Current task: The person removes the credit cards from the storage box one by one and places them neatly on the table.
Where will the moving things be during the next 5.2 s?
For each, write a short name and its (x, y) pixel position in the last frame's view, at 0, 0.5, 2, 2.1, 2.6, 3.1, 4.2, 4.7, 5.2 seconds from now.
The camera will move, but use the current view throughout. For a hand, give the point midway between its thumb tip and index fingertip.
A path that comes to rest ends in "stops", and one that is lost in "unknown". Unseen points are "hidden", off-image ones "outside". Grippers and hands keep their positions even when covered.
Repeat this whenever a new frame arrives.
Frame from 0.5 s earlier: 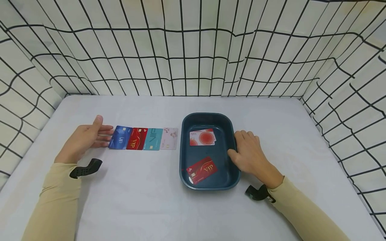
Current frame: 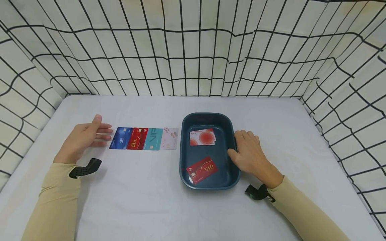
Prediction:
left hand: (101, 123) (113, 119) (147, 116) (150, 117) (164, 115) (178, 116) (197, 126) (203, 132) (204, 135)

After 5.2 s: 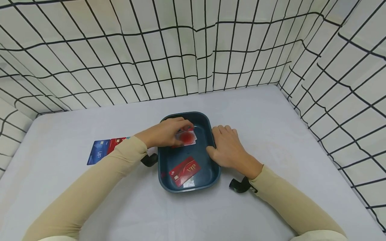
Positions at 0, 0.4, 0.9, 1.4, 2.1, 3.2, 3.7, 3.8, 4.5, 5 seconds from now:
white card with red circles: (185, 139) (186, 139) (185, 139) (185, 139) (187, 140) (187, 142) (187, 142) (187, 141) (184, 145) (183, 146)

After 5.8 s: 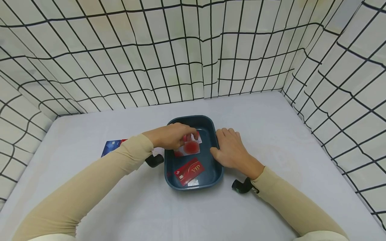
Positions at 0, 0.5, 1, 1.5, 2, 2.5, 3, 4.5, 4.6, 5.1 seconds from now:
white card with red circles: (188, 148) (190, 149) (191, 148) (191, 148) (189, 148) (186, 147) (178, 147) (152, 143) (149, 142) (135, 135)
left hand: (185, 141) (186, 141) (185, 141) (183, 142) (180, 142) (174, 142) (165, 143) (137, 139) (134, 138) (121, 131)

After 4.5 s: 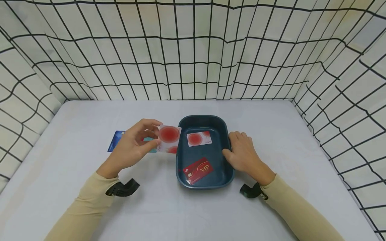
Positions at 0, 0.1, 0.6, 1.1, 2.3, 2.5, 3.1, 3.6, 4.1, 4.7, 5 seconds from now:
white card with red circles: (168, 139) (166, 137) (151, 128) (137, 125) (110, 131) (107, 133) (101, 138) (100, 138) (101, 137) (105, 140) (105, 140)
left hand: (154, 133) (152, 131) (138, 124) (123, 120) (99, 126) (97, 127) (90, 133) (89, 133) stops

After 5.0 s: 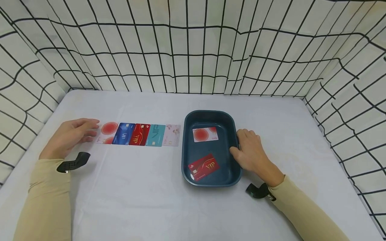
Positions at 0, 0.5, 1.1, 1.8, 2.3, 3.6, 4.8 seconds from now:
left hand: (92, 122) (96, 119) (124, 117) (146, 123) (164, 125) (198, 144) (212, 152)

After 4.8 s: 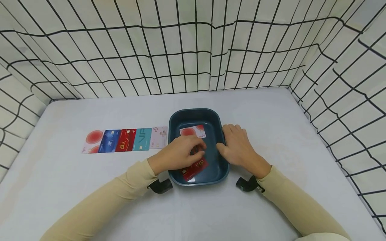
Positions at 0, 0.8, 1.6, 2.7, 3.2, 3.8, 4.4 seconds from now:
left hand: (198, 151) (196, 157) (196, 162) stops

